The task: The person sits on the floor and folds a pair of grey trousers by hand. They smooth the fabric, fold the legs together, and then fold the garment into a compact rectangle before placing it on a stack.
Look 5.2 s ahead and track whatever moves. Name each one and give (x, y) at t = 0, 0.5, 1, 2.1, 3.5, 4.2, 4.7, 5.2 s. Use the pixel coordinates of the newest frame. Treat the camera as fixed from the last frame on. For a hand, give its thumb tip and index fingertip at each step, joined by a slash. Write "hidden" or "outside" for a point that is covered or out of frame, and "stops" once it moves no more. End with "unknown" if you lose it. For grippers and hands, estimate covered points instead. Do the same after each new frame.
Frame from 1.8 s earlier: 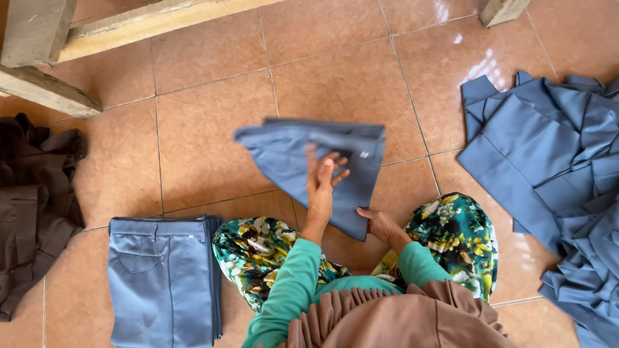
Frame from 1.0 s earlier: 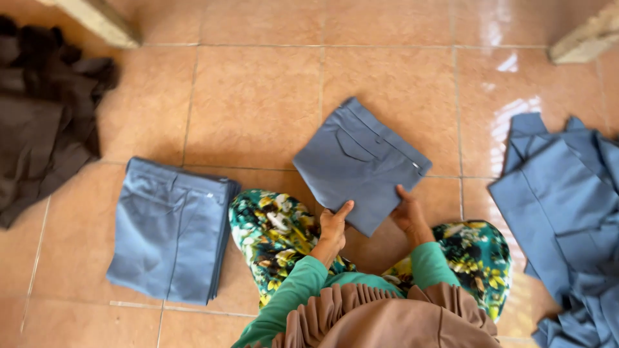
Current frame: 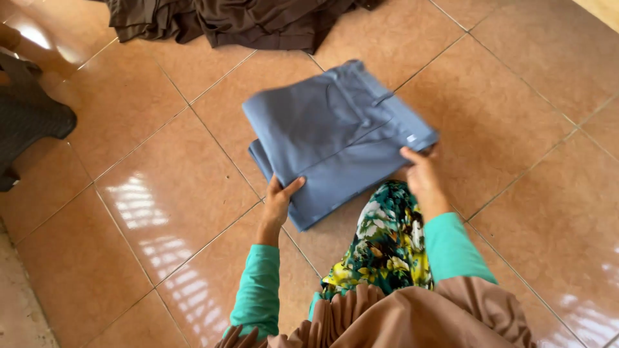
grey-blue trousers: (337, 138) (324, 148) (499, 214) stops
left hand: (305, 180)/(290, 161) (294, 194)/(283, 184) (348, 161)/(345, 140) (425, 180)/(432, 160) outside outside outside outside
right hand: (398, 140)/(429, 128) (373, 168)/(398, 153) (382, 153)/(384, 134) (433, 182)/(447, 166) outside outside outside outside

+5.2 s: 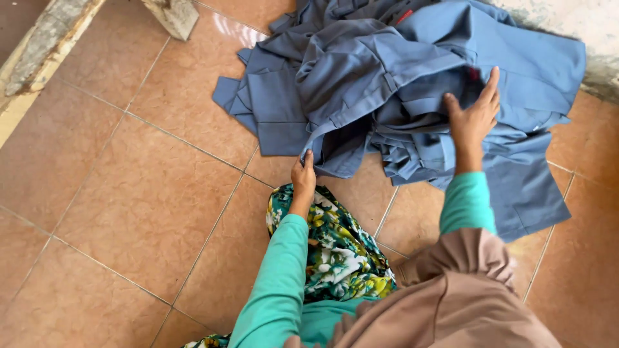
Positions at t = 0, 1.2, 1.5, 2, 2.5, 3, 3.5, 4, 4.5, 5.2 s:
grey-blue trousers: (397, 77) (370, 82) (352, 86) (321, 92) (302, 102) (282, 122) (294, 131) (278, 145) (236, 182) (188, 237)
left hand: (308, 151)/(307, 150) (247, 187)/(234, 176) (267, 196)/(250, 173) (215, 180)/(228, 185) (245, 191)/(245, 197) (201, 190)/(196, 196) (199, 191)/(194, 202) (178, 244)/(176, 256) (142, 297)/(143, 307) (181, 269)/(201, 281)
right hand: (445, 98)/(498, 70) (257, 102)/(256, 89) (279, 145)/(273, 137) (242, 110)/(238, 102) (242, 119)/(243, 126) (207, 186)/(207, 179) (232, 205)/(233, 202) (242, 215)/(244, 206) (228, 239)/(223, 234) (212, 272)/(216, 269)

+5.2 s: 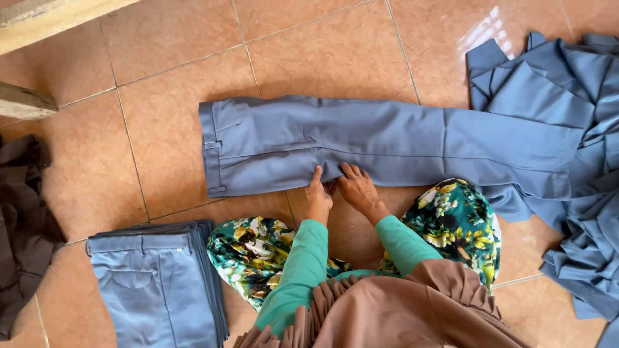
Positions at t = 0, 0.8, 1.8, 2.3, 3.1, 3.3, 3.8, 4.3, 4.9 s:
grey-blue trousers: (382, 145) (318, 154) (269, 118) (283, 149) (289, 149) (290, 149) (271, 146) (281, 125) (281, 120)
left hand: (322, 158)/(313, 177) (310, 174)/(311, 186) (198, 134)/(207, 144) (269, 175)/(269, 188) (319, 188)/(317, 172) (315, 185)/(316, 174) (303, 142)/(302, 135) (278, 130)/(276, 115) (286, 140)/(286, 134)
right hand: (340, 182)/(344, 182) (349, 187)/(348, 186) (434, 116)/(424, 103) (423, 152)/(437, 142) (397, 173)/(393, 157) (401, 151)/(396, 147) (354, 188)/(362, 156) (442, 120)/(425, 111) (465, 98)/(454, 99)

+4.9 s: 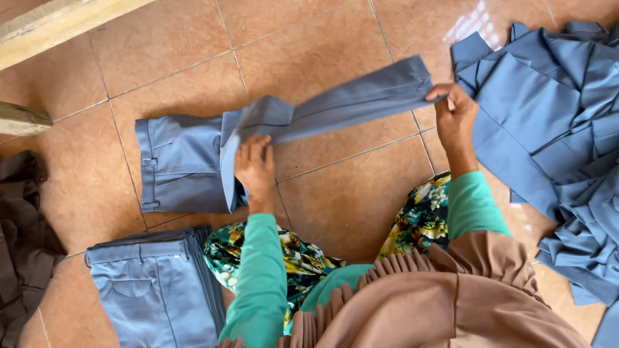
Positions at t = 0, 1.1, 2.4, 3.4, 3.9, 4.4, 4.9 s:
grey-blue trousers: (261, 126) (276, 161) (277, 152) (299, 153) (296, 154) (284, 138) (293, 141)
left hand: (269, 144)/(268, 138) (316, 166)/(305, 148) (216, 166)/(223, 152) (300, 141)/(295, 125) (293, 131)/(292, 129) (315, 108)/(312, 84) (306, 194)/(301, 185)
right hand: (440, 95)/(428, 96) (331, 157)/(325, 152) (426, 120)/(431, 118) (459, 114)/(477, 96) (441, 130)/(446, 128) (452, 115)/(460, 115) (442, 133)/(459, 123)

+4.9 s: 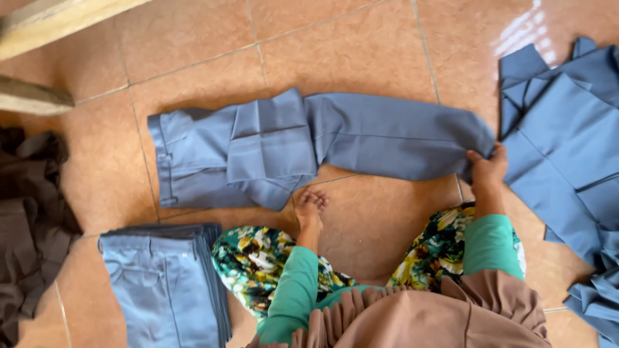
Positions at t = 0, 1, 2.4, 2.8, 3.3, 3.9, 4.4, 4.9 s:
grey-blue trousers: (309, 145) (299, 156) (306, 172) (287, 179) (287, 179) (285, 182) (244, 201) (204, 292)
left hand: (317, 197)/(313, 187) (211, 169)/(207, 172) (302, 128)/(303, 128) (355, 170)/(352, 150) (316, 186)/(313, 171) (243, 154)/(228, 156) (49, 184)/(39, 186) (3, 234)/outside
right hand: (470, 149)/(490, 141) (505, 164)/(513, 151) (475, 162)/(475, 153) (420, 155)/(430, 136) (381, 181)/(394, 162) (382, 182)/(393, 163) (385, 180)/(395, 162) (397, 169)/(404, 153)

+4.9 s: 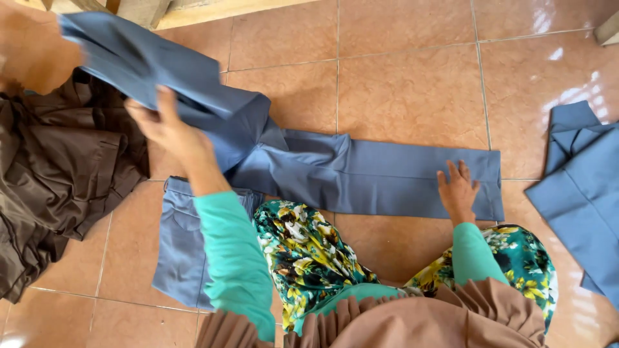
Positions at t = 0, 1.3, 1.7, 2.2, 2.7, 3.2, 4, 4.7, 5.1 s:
grey-blue trousers: (290, 164) (325, 172) (312, 167) (320, 164) (323, 164) (338, 157) (331, 163) (344, 164) (378, 168)
left hand: (176, 88)/(160, 93) (243, 120)/(245, 119) (253, 120)/(259, 110) (325, 186)/(323, 179) (376, 238)/(376, 243) (327, 167)/(330, 166) (337, 186)/(336, 193) (374, 183)/(375, 165) (396, 198)/(399, 175)
right hand: (439, 173)/(447, 162) (365, 157)/(369, 158) (378, 171)/(380, 161) (341, 238)/(350, 224) (470, 194)/(477, 187) (499, 165)/(508, 146) (485, 187)/(494, 176) (482, 178)/(493, 177) (527, 173)/(532, 160)

